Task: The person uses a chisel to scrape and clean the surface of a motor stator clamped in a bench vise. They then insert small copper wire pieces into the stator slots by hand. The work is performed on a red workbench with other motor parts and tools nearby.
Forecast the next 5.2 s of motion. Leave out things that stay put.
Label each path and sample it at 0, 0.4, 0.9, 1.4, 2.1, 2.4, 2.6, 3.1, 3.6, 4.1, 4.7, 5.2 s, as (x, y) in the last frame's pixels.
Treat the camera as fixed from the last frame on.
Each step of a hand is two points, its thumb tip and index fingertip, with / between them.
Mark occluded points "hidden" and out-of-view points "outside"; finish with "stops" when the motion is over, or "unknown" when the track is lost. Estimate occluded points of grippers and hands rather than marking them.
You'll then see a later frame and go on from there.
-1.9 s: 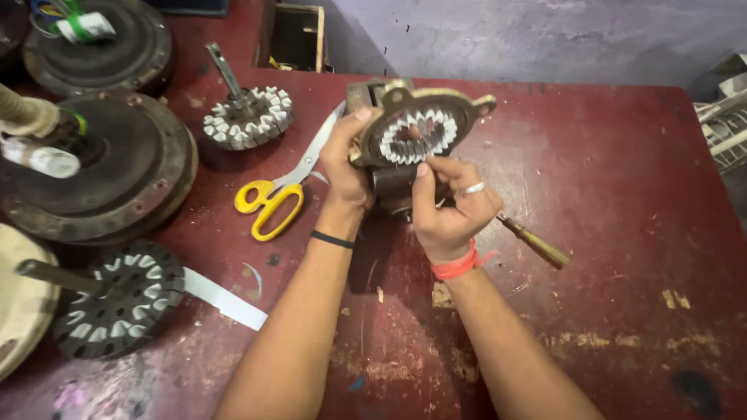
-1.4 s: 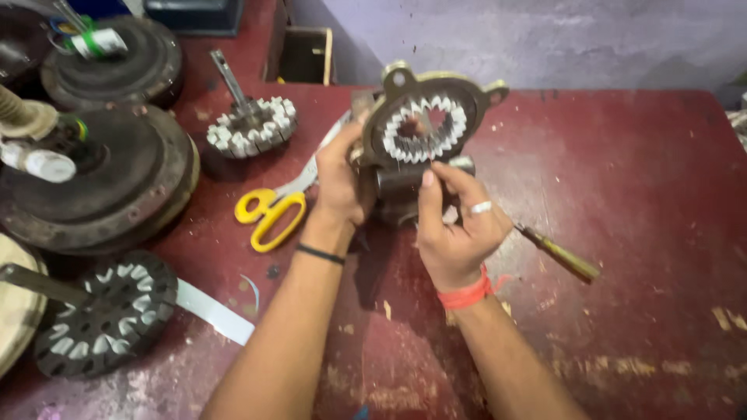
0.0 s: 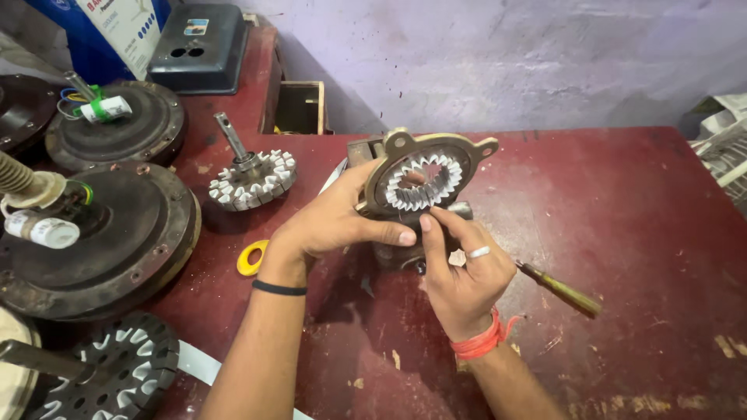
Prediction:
thin copper wire: (423, 212) (416, 221) (421, 218) (423, 225) (419, 219) (417, 222) (418, 220) (419, 218) (418, 217) (423, 215) (413, 218) (407, 218)
left hand: (409, 246)/(419, 184) (406, 237)/(418, 173) (414, 229)/(424, 176) (408, 237)/(418, 181) (400, 228)/(421, 184) (405, 235)/(423, 175) (406, 237)/(424, 172) (411, 238)/(422, 159) (407, 234)/(419, 172) (404, 234)/(420, 182) (397, 227)/(415, 185) (396, 216)/(409, 188)
right hand: (426, 221)/(437, 213) (422, 232)/(429, 213) (419, 228)/(429, 215) (425, 235)/(428, 225) (425, 234)/(429, 214) (430, 236)/(428, 222) (430, 236)/(428, 218) (417, 229)/(427, 213) (416, 230)/(422, 220) (420, 232)/(424, 224) (413, 232)/(421, 216) (414, 228)/(415, 221)

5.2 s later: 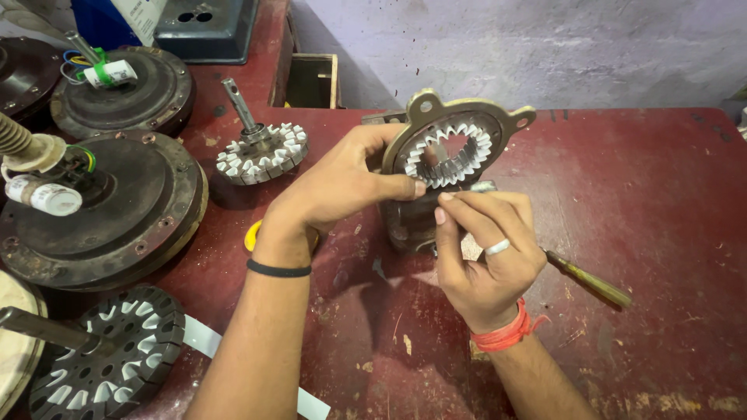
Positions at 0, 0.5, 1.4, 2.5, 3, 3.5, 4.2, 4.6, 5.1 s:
thin copper wire: (434, 194) (446, 191) (457, 187) (451, 199) (455, 216) (458, 203) (451, 200) (456, 204) (456, 204)
left hand: (422, 192)/(437, 161) (419, 187)/(439, 158) (426, 202)/(429, 150) (428, 203)/(432, 149) (434, 199)/(433, 161) (435, 213)/(451, 144) (435, 196)/(436, 166) (433, 202)/(432, 173) (431, 194)/(432, 169)
right hand: (441, 205)/(444, 197) (451, 199)/(462, 185) (460, 194)/(470, 185) (518, 203)/(540, 185) (464, 210)/(479, 159) (456, 223)/(463, 194) (459, 230)/(452, 198) (477, 222)/(489, 198) (476, 219)/(542, 80)

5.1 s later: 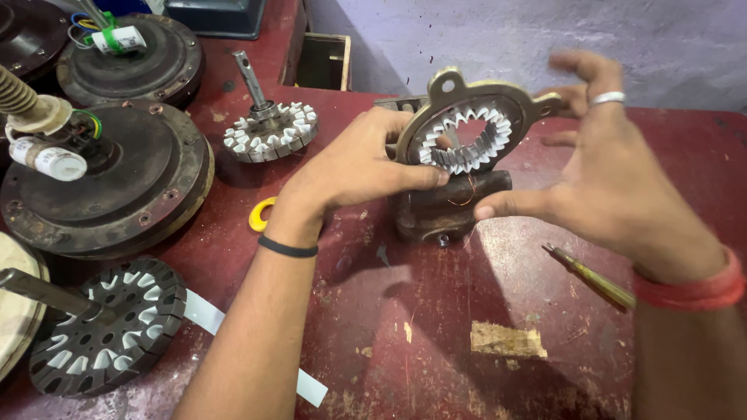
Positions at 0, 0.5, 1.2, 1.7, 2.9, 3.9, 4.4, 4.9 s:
thin copper wire: (466, 195) (467, 191) (467, 199) (461, 193) (475, 162) (464, 256) (446, 241) (446, 267)
left hand: (441, 183)/(444, 158) (440, 183)/(451, 150) (446, 178)/(452, 152) (446, 185)/(459, 151) (416, 148)/(457, 79) (427, 203)/(432, 233) (421, 195)/(436, 219) (386, 300)/(421, 275)
right hand: (485, 210)/(563, 71) (508, 210)/(537, 183) (477, 207)/(485, 178) (472, 207)/(475, 188) (501, 179)/(497, 167) (504, 298)/(496, 274) (443, 288)/(439, 269) (462, 273)/(454, 276)

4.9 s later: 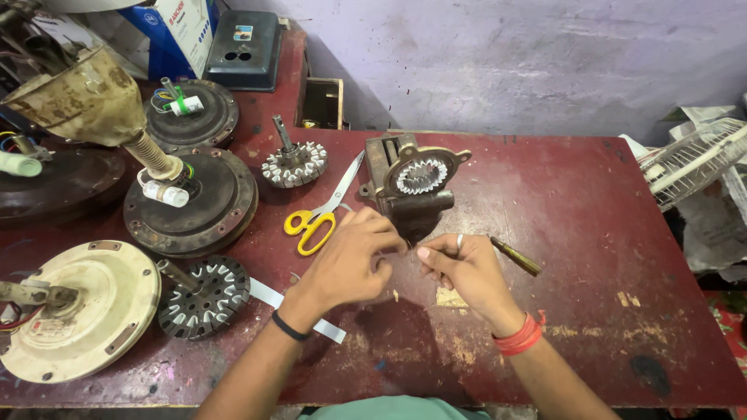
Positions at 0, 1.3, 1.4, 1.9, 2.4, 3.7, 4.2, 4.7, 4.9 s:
thin copper wire: (412, 249) (417, 248) (416, 247) (410, 271) (409, 265) (407, 252) (414, 240) (424, 227) (420, 225)
left hand: (381, 266)/(398, 252) (392, 264)/(411, 243) (397, 262)/(415, 235) (397, 283)/(432, 234) (393, 282)/(418, 227) (377, 254)/(387, 245) (413, 250)/(414, 235) (414, 224)/(417, 222) (405, 220)/(411, 219)
right hand: (422, 252)/(418, 255) (431, 262)/(428, 260) (429, 261)/(426, 259) (421, 264)/(418, 277) (426, 252)/(425, 269) (416, 264)/(414, 256) (419, 248)/(407, 238) (432, 234)/(435, 213) (436, 236)/(435, 229)

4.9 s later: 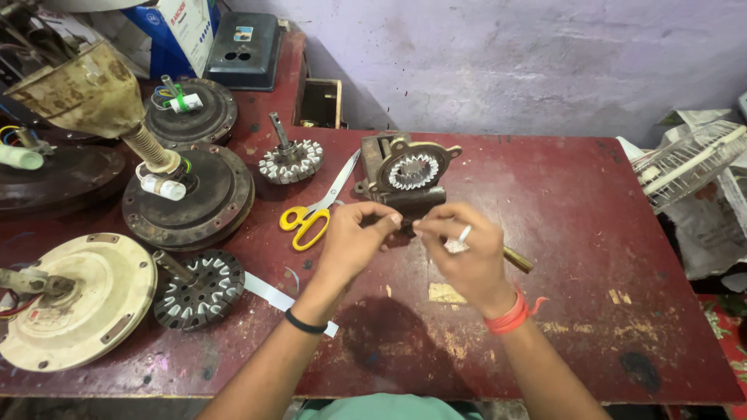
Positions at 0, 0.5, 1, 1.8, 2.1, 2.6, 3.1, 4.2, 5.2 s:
thin copper wire: (407, 222) (402, 225) (395, 235) (391, 244) (394, 246) (404, 236) (415, 211) (409, 213) (412, 207)
left hand: (394, 217)/(400, 217) (392, 225)/(401, 224) (392, 230)/(386, 218) (379, 232)/(388, 230) (383, 227)/(393, 226) (398, 213)/(408, 221) (407, 205)/(408, 203) (401, 209)/(403, 214) (403, 204)/(408, 216)
right hand: (422, 232)/(420, 225) (410, 244)/(403, 225) (396, 250)/(399, 237) (396, 250)/(395, 243) (402, 254)/(400, 242) (406, 248)/(409, 230) (425, 213)/(418, 218) (415, 217)/(414, 219) (419, 210)/(418, 213)

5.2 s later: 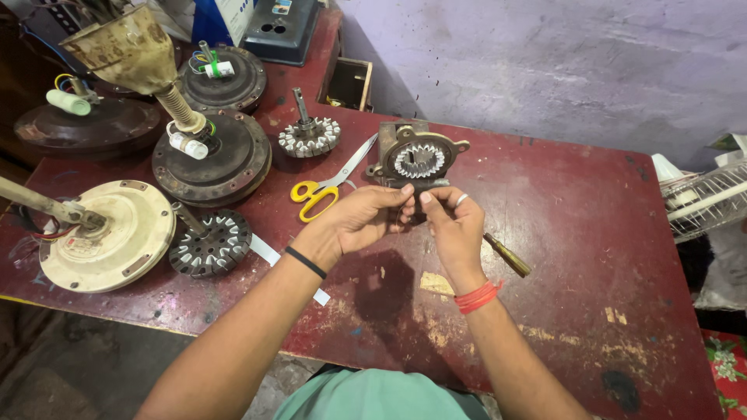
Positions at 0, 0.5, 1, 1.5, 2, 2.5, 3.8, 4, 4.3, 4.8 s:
thin copper wire: (417, 192) (412, 193) (417, 199) (424, 193) (418, 175) (430, 174) (415, 174) (405, 178) (410, 179) (403, 179)
left hand: (408, 188)/(412, 200) (407, 183)/(402, 197) (412, 177)/(401, 191) (410, 192)/(418, 199) (398, 170)/(402, 179) (387, 122)/(408, 142) (412, 155)/(416, 151) (410, 151)/(418, 150) stops
right hand: (424, 197)/(423, 199) (422, 199)/(418, 203) (425, 204)/(420, 208) (438, 193)/(434, 194) (437, 176)/(433, 179) (438, 174)/(440, 181) (416, 172)/(421, 171) (408, 180)/(413, 175) (414, 180)/(419, 181) (404, 180)/(414, 175)

